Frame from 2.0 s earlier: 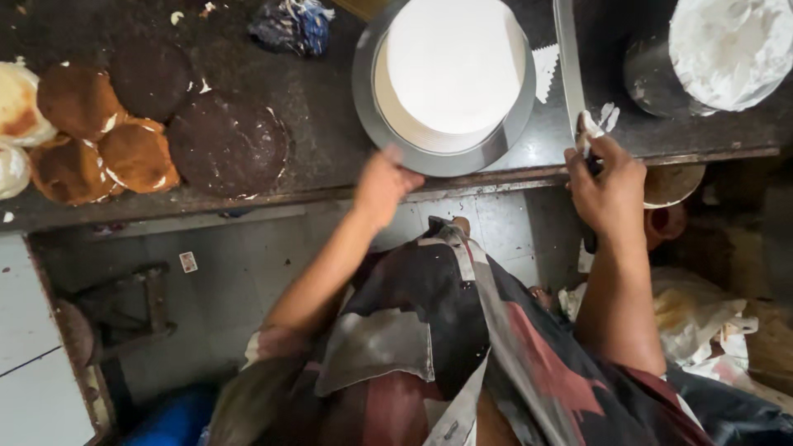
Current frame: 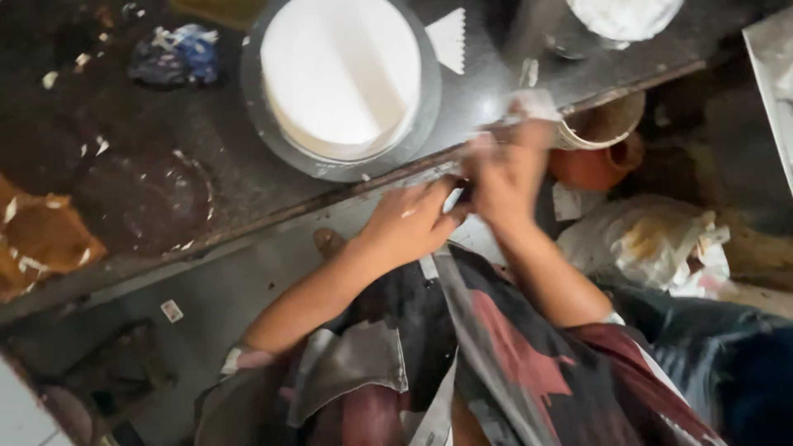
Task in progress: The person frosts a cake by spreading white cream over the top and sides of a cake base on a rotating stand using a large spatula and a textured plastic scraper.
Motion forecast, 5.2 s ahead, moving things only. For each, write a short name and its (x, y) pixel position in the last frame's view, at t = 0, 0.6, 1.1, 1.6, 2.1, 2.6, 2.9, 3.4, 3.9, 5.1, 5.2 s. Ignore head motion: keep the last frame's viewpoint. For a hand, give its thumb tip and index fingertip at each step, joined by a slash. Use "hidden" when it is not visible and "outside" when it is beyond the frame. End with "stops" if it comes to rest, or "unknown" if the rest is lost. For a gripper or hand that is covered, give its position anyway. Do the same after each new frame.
long metal spatula with black handle: (518, 81) (457, 52) (417, 56) (447, 74) (466, 61) (485, 43) (455, 34) (351, 109) (613, 156) (532, 111) (527, 108)
white frosted cake: (341, 72) (356, 71) (348, 70) (343, 62) (343, 62) (358, 62) (360, 68) (367, 63) (362, 58) stops
round grey rotating cake stand: (341, 87) (349, 82) (347, 80) (337, 77) (337, 77) (352, 75) (355, 81) (362, 78) stops
left hand: (451, 212)/(438, 187) (311, 157)/(294, 138) (319, 156)/(281, 141) (420, 187)/(427, 171) (407, 184)/(397, 181) (300, 134)/(274, 119) (321, 153)/(297, 129) (337, 163)/(331, 152) (492, 249)/(481, 238) (495, 200)/(475, 185) (494, 196)/(474, 183)
right hand: (496, 149)/(535, 114) (478, 115)/(486, 119) (441, 117)/(449, 109) (435, 122)/(432, 125) (541, 93)/(547, 61) (495, 112)/(507, 105) (472, 93)/(482, 85) (415, 154)/(414, 150) (594, 108)/(587, 112) unknown

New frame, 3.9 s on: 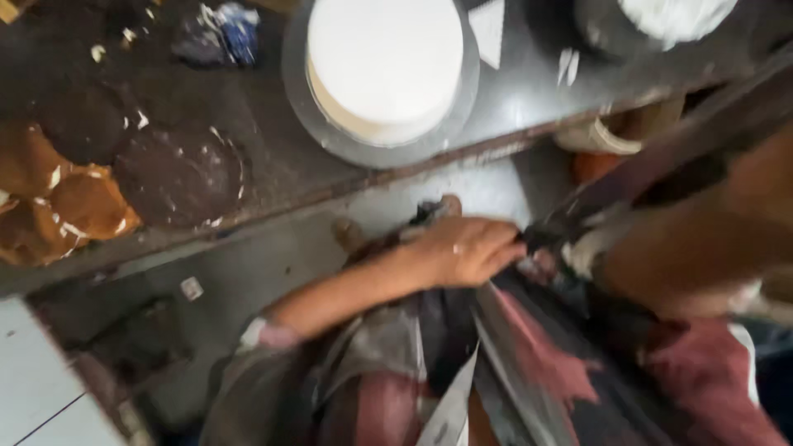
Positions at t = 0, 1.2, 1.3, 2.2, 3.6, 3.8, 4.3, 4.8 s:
long metal spatula with black handle: (638, 167) (553, 120) (548, 117) (605, 159) (451, 47) (428, 52) (431, 66) (481, 74)
white frosted cake: (384, 64) (384, 64) (384, 64) (384, 64) (366, 72) (363, 71) (371, 70) (371, 70)
round grey rotating cake stand: (380, 77) (380, 77) (380, 77) (380, 77) (363, 84) stops
left hand: (509, 260)/(498, 248) (513, 210)/(493, 194) (513, 205)/(492, 193) (483, 228)/(464, 206) (343, 158)/(319, 144) (350, 161)/(329, 149) (444, 186)/(449, 177) (429, 183)/(426, 184)

